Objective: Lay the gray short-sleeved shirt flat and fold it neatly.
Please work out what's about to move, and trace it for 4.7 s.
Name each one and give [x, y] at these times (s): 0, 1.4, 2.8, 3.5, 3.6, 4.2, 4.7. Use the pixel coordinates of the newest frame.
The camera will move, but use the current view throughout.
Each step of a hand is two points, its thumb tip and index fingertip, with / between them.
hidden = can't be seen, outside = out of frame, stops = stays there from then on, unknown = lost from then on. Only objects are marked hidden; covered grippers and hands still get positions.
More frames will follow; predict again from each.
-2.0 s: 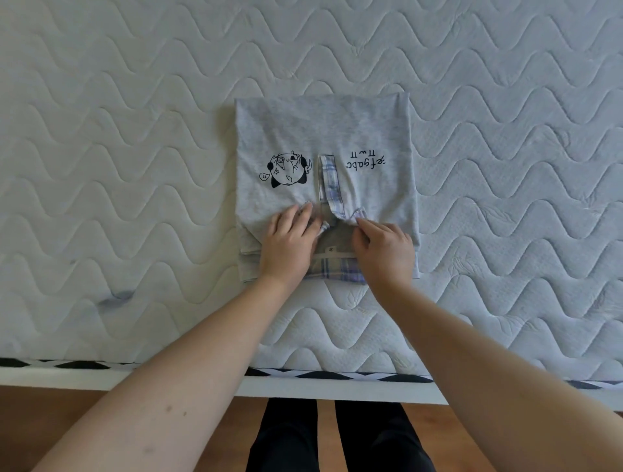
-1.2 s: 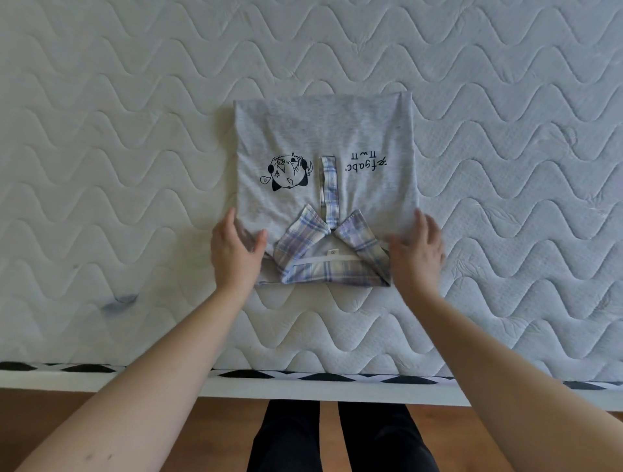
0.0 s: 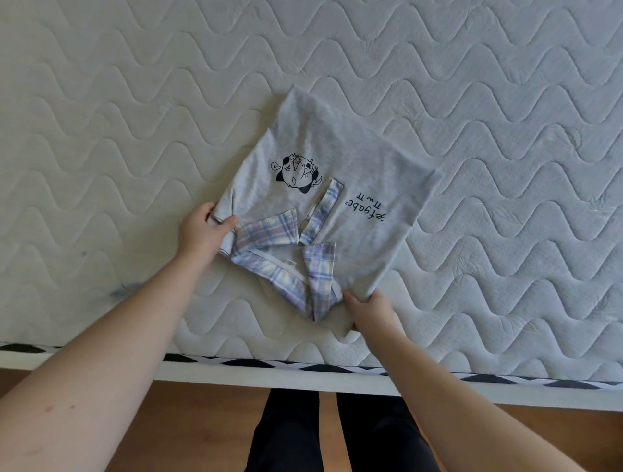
gray shirt with plaid collar: [325, 200] [403, 222] [431, 231] [435, 230] [441, 230] [567, 260] hidden
left hand: [237, 220]/[227, 215] [347, 161]/[331, 146] [338, 178]/[309, 171] [359, 211]/[358, 217] [367, 212]/[365, 217] [446, 200]/[444, 171] unknown
right hand: [345, 288]/[353, 291] [478, 290]/[489, 295] [519, 202]/[531, 192] [468, 154]/[476, 158] [484, 159]/[487, 159] outside unknown

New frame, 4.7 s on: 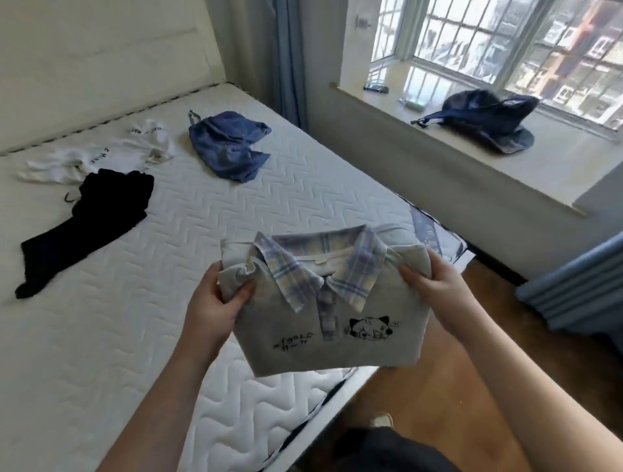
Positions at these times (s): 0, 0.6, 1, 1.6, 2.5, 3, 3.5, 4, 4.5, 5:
gray shirt with plaid collar: [328, 307] [517, 285] [557, 261] [490, 224] [474, 218] [435, 227] [410, 228] [397, 230] stops
left hand: [255, 279]/[243, 262] [437, 244]/[445, 225] [481, 236]/[497, 217] [446, 222]/[443, 206] [446, 238]/[434, 231] [403, 239]/[386, 240] [372, 233]/[361, 232] [351, 221]/[348, 221] [343, 224]/[341, 219] [354, 210]/[349, 209]
right hand: [399, 265]/[396, 253] [589, 261]/[591, 245] [622, 244]/[617, 231] [527, 205]/[521, 199] [481, 191]/[475, 189] [447, 205]/[444, 200] [413, 203]/[409, 200] [388, 198]/[386, 197] [383, 194]/[380, 191] [376, 196]/[372, 196]

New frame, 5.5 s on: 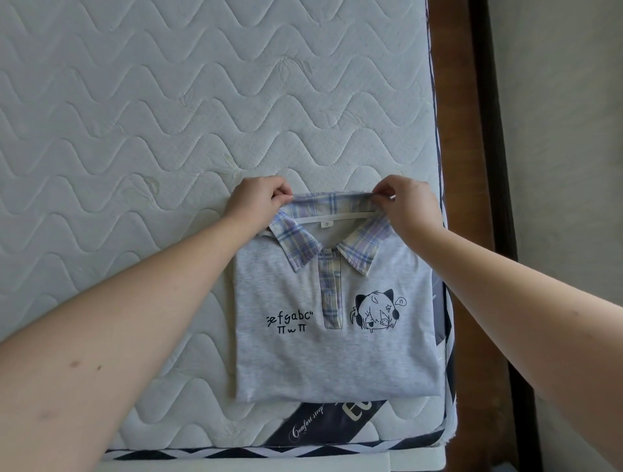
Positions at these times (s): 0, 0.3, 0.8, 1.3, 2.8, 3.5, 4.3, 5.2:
gray shirt with plaid collar: [334, 297] [334, 297] [334, 297] [334, 296] [335, 297] [336, 294] [335, 292] [337, 312]
left hand: [288, 198]/[288, 196] [287, 195]/[271, 190] [263, 184]/[274, 180] [288, 193]/[290, 190] [296, 187]/[285, 193] [267, 229]/[259, 225] [241, 239]/[233, 239] [249, 399]/[238, 403]
right hand: [377, 193]/[376, 189] [376, 181]/[380, 184] [377, 190]/[381, 193] [370, 200]/[376, 194] [370, 213]/[375, 196] [379, 221]/[388, 204] [414, 254]/[433, 234] [421, 396]/[437, 404]

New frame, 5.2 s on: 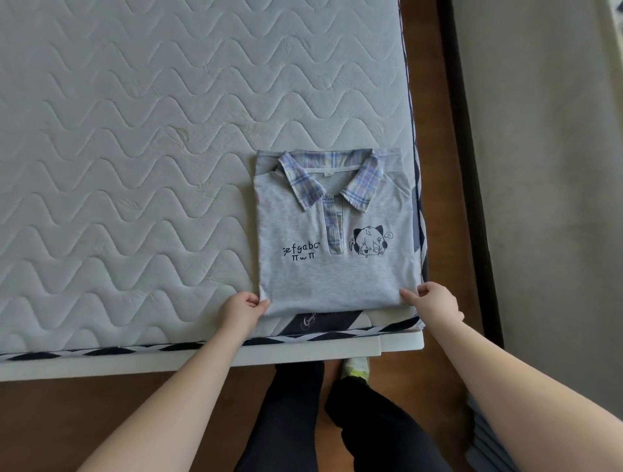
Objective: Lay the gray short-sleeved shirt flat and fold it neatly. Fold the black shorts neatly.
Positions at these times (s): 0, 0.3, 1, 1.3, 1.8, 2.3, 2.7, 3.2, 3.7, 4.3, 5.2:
gray shirt with plaid collar: [336, 232] [335, 212] stops
left hand: [268, 300]/[259, 305] [263, 302]/[260, 298] outside unknown
right hand: [403, 289]/[415, 294] [423, 295]/[429, 285] outside/[500, 417] outside/[387, 471] unknown

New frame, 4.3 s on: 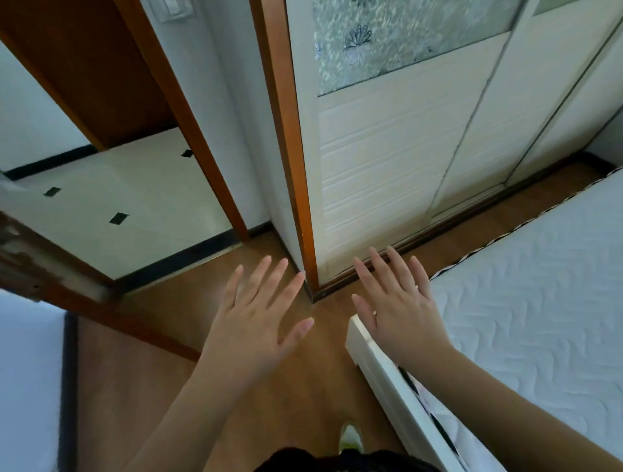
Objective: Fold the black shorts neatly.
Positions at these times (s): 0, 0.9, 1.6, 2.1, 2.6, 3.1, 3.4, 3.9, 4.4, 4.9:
left hand: [310, 317]/[296, 282] [351, 151]/[363, 137] [541, 140]/[560, 128] outside outside outside outside outside outside outside
right hand: [352, 297]/[359, 269] [384, 166]/[403, 160] [553, 150]/[580, 153] outside outside outside outside outside outside outside

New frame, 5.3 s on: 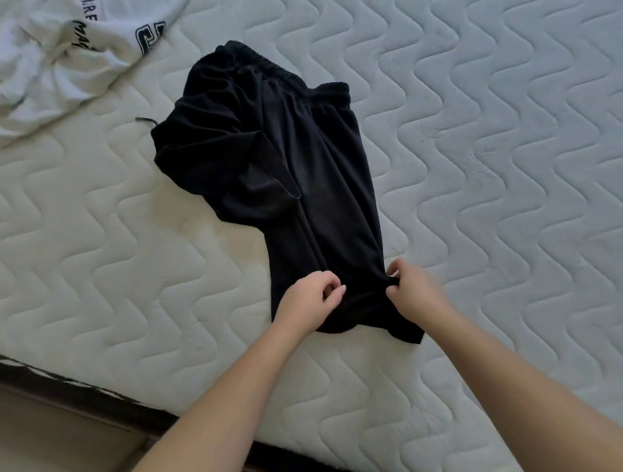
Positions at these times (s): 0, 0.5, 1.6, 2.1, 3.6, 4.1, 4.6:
black shorts: [292, 185] [287, 189] [328, 271] [349, 280] outside outside hidden
left hand: [343, 286]/[339, 291] [290, 204]/[274, 178] [281, 186]/[270, 165] [296, 211]/[299, 189] outside unknown
right hand: [393, 286]/[388, 274] [324, 214]/[353, 182] [362, 185]/[369, 173] [451, 221]/[443, 197] outside unknown

